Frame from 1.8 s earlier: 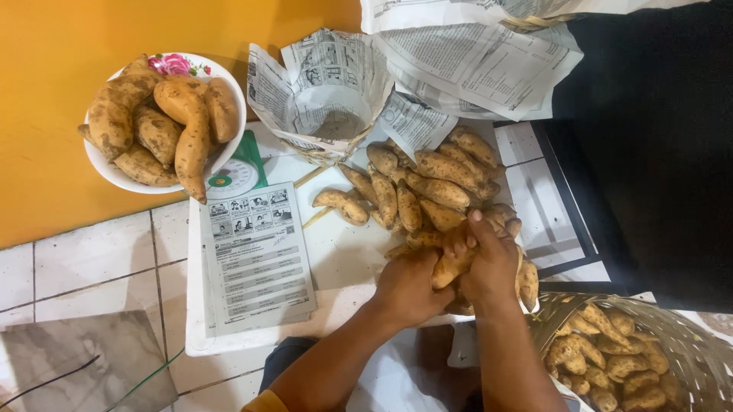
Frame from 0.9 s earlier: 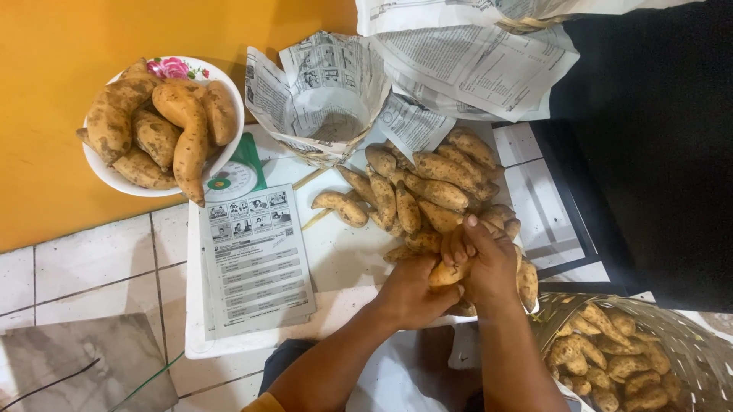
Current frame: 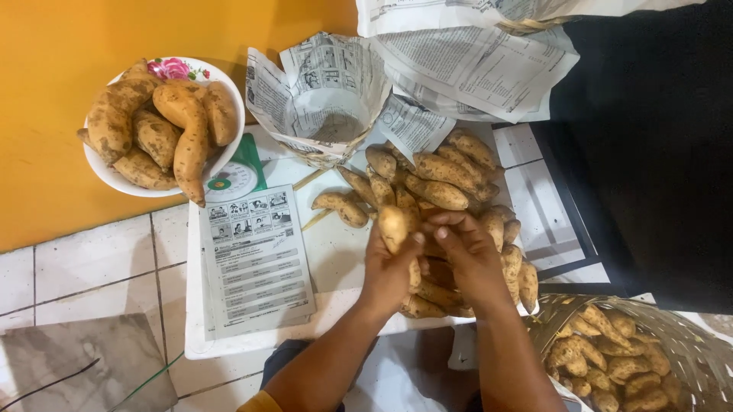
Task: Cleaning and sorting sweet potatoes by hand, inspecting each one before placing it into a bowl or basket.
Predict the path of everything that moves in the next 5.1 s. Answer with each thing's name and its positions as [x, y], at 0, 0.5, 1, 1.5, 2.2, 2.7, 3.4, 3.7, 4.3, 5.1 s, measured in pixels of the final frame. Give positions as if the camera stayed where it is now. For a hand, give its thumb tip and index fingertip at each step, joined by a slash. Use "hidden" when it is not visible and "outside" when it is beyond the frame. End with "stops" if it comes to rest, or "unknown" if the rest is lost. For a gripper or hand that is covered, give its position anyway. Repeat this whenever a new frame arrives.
long curved sweet potato: [397, 238] [372, 235] [377, 230] [443, 229] [454, 277] [448, 265] [446, 265] [458, 265] [440, 248] [452, 261]
left hand: [419, 233]/[413, 215] [333, 218]/[373, 220] [357, 210]/[370, 214] [436, 239]/[424, 233] [451, 304]/[455, 295] [452, 286]/[436, 273] [453, 279]/[435, 261] [460, 315]/[458, 300] [455, 272]/[448, 258] [457, 292]/[450, 272]
right hand: [440, 227]/[436, 217] [392, 272]/[394, 223] [406, 254]/[398, 227] [472, 208]/[464, 203] [469, 240]/[472, 249] [449, 224]/[454, 239] [461, 219]/[455, 219] [480, 229]/[472, 237] [428, 228]/[429, 224] [455, 217]/[454, 229]

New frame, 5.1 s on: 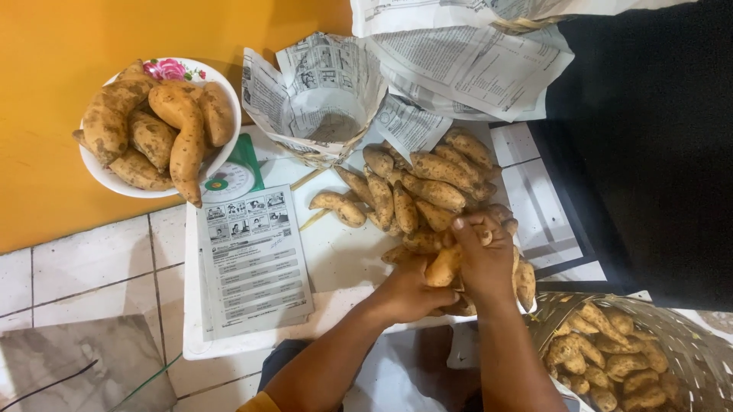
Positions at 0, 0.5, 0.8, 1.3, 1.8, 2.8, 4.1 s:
long curved sweet potato: [449, 262] [457, 270] [451, 261] [456, 264] [465, 274] [454, 264] [449, 254]
left hand: [454, 292]/[447, 273] [457, 307]/[451, 298] [457, 286]/[443, 268] [458, 288]/[447, 275] [459, 316]/[460, 296] [459, 310]/[449, 300] [453, 292]/[446, 285]
right hand: [451, 218]/[451, 230] [456, 247]/[458, 255] [447, 221]/[455, 234] [479, 228]/[469, 199] [514, 232]/[490, 226] [454, 232]/[451, 238] [461, 217]/[461, 202]

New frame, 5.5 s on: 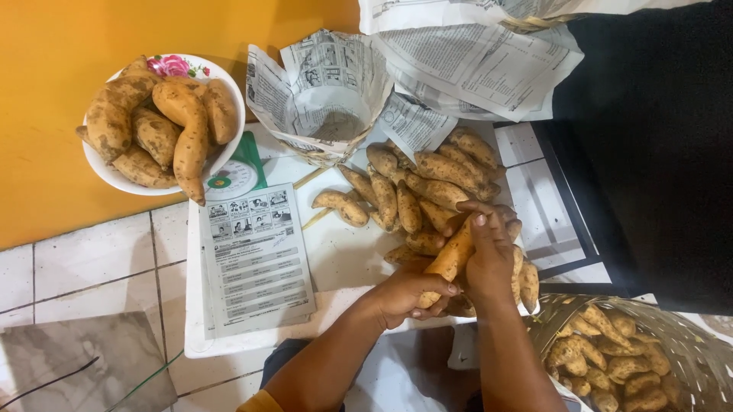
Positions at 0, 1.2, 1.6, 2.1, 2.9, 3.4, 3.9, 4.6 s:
long curved sweet potato: [451, 257] [474, 268] [474, 261] [462, 252] [442, 215] [419, 226] [411, 226] [468, 231]
left hand: [454, 292]/[456, 285] [456, 269]/[448, 285] [462, 272]/[457, 287] [465, 259]/[450, 261] [418, 229]/[424, 239] [414, 225]/[409, 243] [412, 211]/[406, 229] [445, 243]/[439, 238]
right hand: [478, 217]/[461, 205] [505, 237]/[491, 251] [507, 214]/[489, 207] [483, 217]/[474, 198] [441, 220]/[438, 195] [422, 243]/[421, 206] [411, 253]/[418, 208] [506, 208]/[507, 200]

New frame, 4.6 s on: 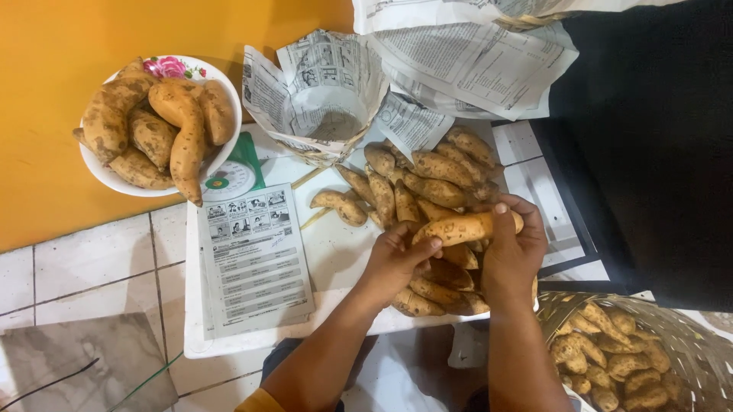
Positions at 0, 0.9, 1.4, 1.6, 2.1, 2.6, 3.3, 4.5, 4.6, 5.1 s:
long curved sweet potato: [465, 229] [482, 258] [465, 261] [469, 282] [459, 269] [384, 237] [387, 222] [441, 286] [440, 281] [427, 245]
left hand: [441, 242]/[435, 236] [450, 300]/[443, 301] [459, 316]/[449, 290] [466, 340]/[471, 302] [468, 310]/[458, 284] [392, 217]/[392, 228] [368, 208]/[372, 209] [451, 259]/[457, 280] [447, 254]/[451, 269] [420, 237]/[429, 233]
right hand: [502, 205]/[503, 198] [474, 268]/[475, 266] [453, 255]/[456, 248] [487, 262]/[472, 261] [489, 212]/[449, 237] [432, 234]/[421, 210] [412, 250]/[407, 216] [476, 215]/[449, 241] [485, 218]/[448, 243] [498, 213]/[486, 199]

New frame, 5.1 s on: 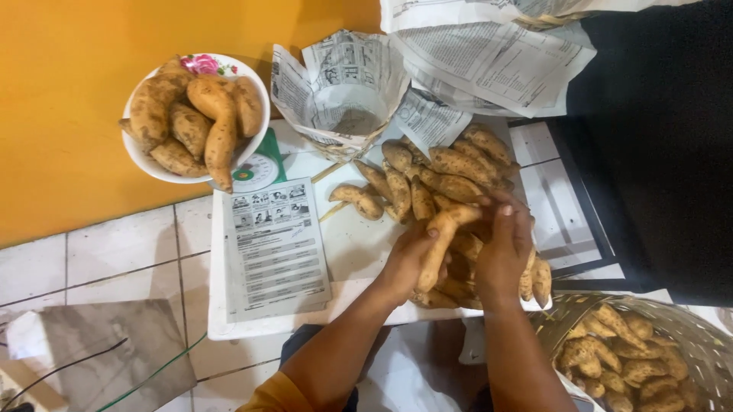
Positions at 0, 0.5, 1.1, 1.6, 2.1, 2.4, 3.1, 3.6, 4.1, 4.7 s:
long curved sweet potato: [442, 238] [373, 206] [191, 86] [188, 82] [184, 90] [181, 107] stops
small tapered sweet potato: [435, 299] [435, 299] [435, 299] [435, 299] [435, 299] [435, 299] [433, 299] [419, 310] [396, 304] [380, 362]
left hand: [436, 228]/[444, 226] [378, 233]/[357, 189] [201, 117]/[164, 74] [192, 104]/[170, 81] [201, 119]/[163, 87] [388, 271]/[384, 251] [428, 315]/[426, 289] [418, 323]/[411, 303] [402, 304]/[391, 281] [378, 344]/[382, 356]
right hand: [512, 206]/[501, 192] [489, 216]/[490, 200] [453, 229]/[452, 215] [445, 237]/[441, 224] [455, 235]/[451, 224] [471, 228]/[466, 217] [469, 253]/[466, 245] [467, 300]/[464, 293] [422, 358]/[429, 339] [383, 364]/[390, 330]

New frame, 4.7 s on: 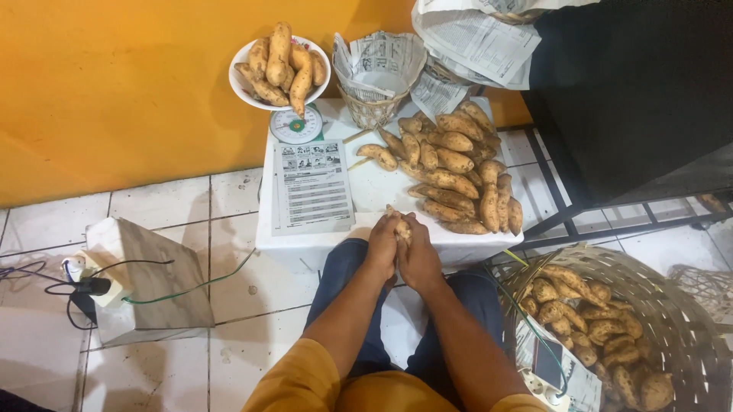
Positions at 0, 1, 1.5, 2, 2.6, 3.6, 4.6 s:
small tapered sweet potato: [400, 229] [404, 236] [407, 231] [400, 214] [408, 224] [406, 222] [415, 223]
left hand: [401, 207]/[402, 219] [404, 219]/[406, 222] [416, 209]/[414, 219] [403, 202]/[413, 221] [399, 197]/[411, 211] [398, 203]/[403, 212] [413, 205]/[419, 208]
right hand: [400, 236]/[406, 215] [412, 219]/[395, 249] [424, 220]/[415, 228] [411, 218]/[415, 221] [408, 223]/[413, 220] [406, 222]/[412, 216] [432, 218]/[411, 231]

